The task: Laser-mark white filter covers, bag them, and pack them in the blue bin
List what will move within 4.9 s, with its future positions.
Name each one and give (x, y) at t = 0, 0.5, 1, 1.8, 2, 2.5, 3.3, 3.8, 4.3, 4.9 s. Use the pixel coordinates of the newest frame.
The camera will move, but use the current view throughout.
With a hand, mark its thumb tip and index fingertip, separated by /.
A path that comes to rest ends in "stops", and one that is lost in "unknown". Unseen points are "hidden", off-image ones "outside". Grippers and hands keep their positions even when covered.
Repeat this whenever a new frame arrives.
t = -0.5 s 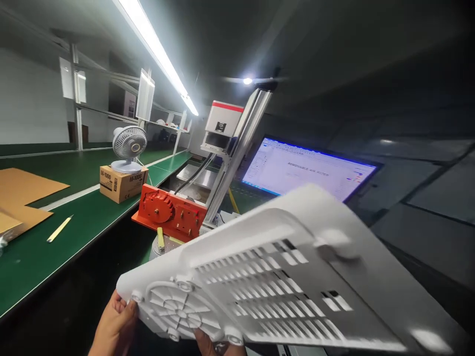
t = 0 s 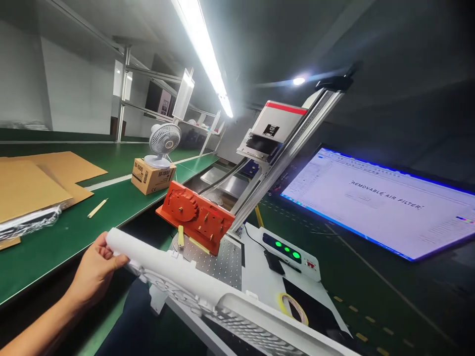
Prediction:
white plastic filter cover: (212, 302) (206, 247) (206, 222) (203, 219) (202, 218) stops
clear plastic bag: hidden (296, 302) (244, 272) (238, 267) (237, 267) (240, 270) (257, 274) (255, 274) (255, 275) (254, 279)
left hand: (132, 258)/(124, 238) (161, 206)/(155, 201) (172, 192)/(168, 187) (172, 190)/(168, 185) (172, 190)/(169, 185) (172, 190)/(167, 186) (191, 202)/(190, 191) (185, 204)/(188, 190) (180, 202)/(187, 189) (179, 204)/(186, 187)

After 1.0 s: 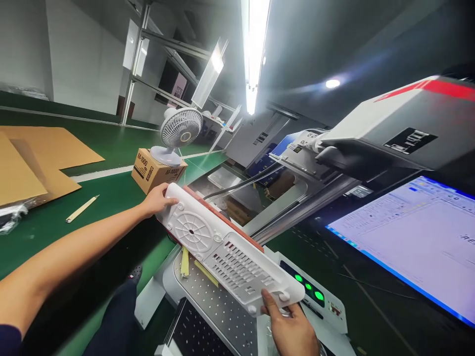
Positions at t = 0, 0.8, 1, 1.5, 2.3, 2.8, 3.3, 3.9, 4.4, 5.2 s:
white plastic filter cover: (221, 249) (216, 242) (215, 240) (212, 239) (212, 238) (211, 237) (210, 235) (210, 238) (209, 234) (209, 234)
clear plastic bag: (272, 341) (261, 325) (259, 323) (262, 328) (293, 351) (288, 348) (288, 348) outside outside outside
left hand: (179, 202)/(174, 193) (179, 197)/(175, 188) (180, 197)/(175, 188) (179, 197)/(173, 189) (203, 218)/(202, 200) (194, 218)/(199, 199) (187, 213)/(198, 197) (185, 216)/(198, 194) (120, 218)/(117, 206) (118, 215)/(115, 209)
right hand: (265, 287)/(269, 297) (254, 273)/(257, 281) (252, 272)/(255, 279) (252, 269)/(255, 277) (257, 262)/(263, 248) (253, 260)/(256, 250) (252, 260)/(257, 249) (254, 265)/(259, 245) unknown

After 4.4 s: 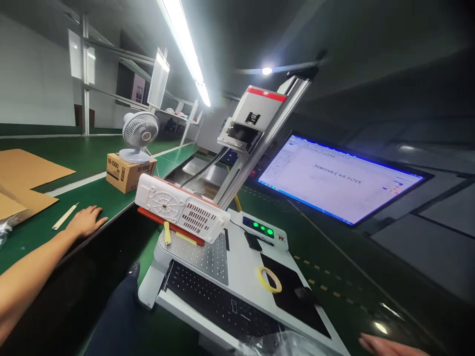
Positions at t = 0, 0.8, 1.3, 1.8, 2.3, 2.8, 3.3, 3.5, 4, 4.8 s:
clear plastic bag: (249, 306) outside (270, 336) (270, 329) (271, 337) (272, 340) stops

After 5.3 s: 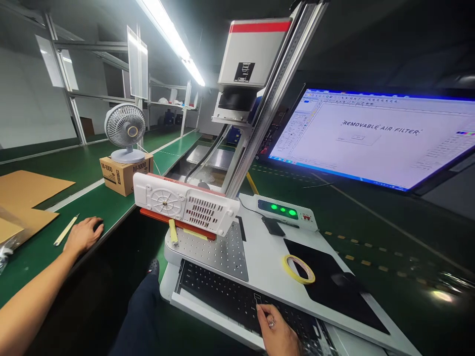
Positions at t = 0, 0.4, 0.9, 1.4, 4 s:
clear plastic bag: (310, 343) (311, 342) (310, 342) (310, 341) (239, 267)
right hand: (259, 307)/(259, 314) (259, 307)/(259, 313) (259, 306)/(259, 313) (259, 307)/(259, 313) (219, 218)/(226, 221)

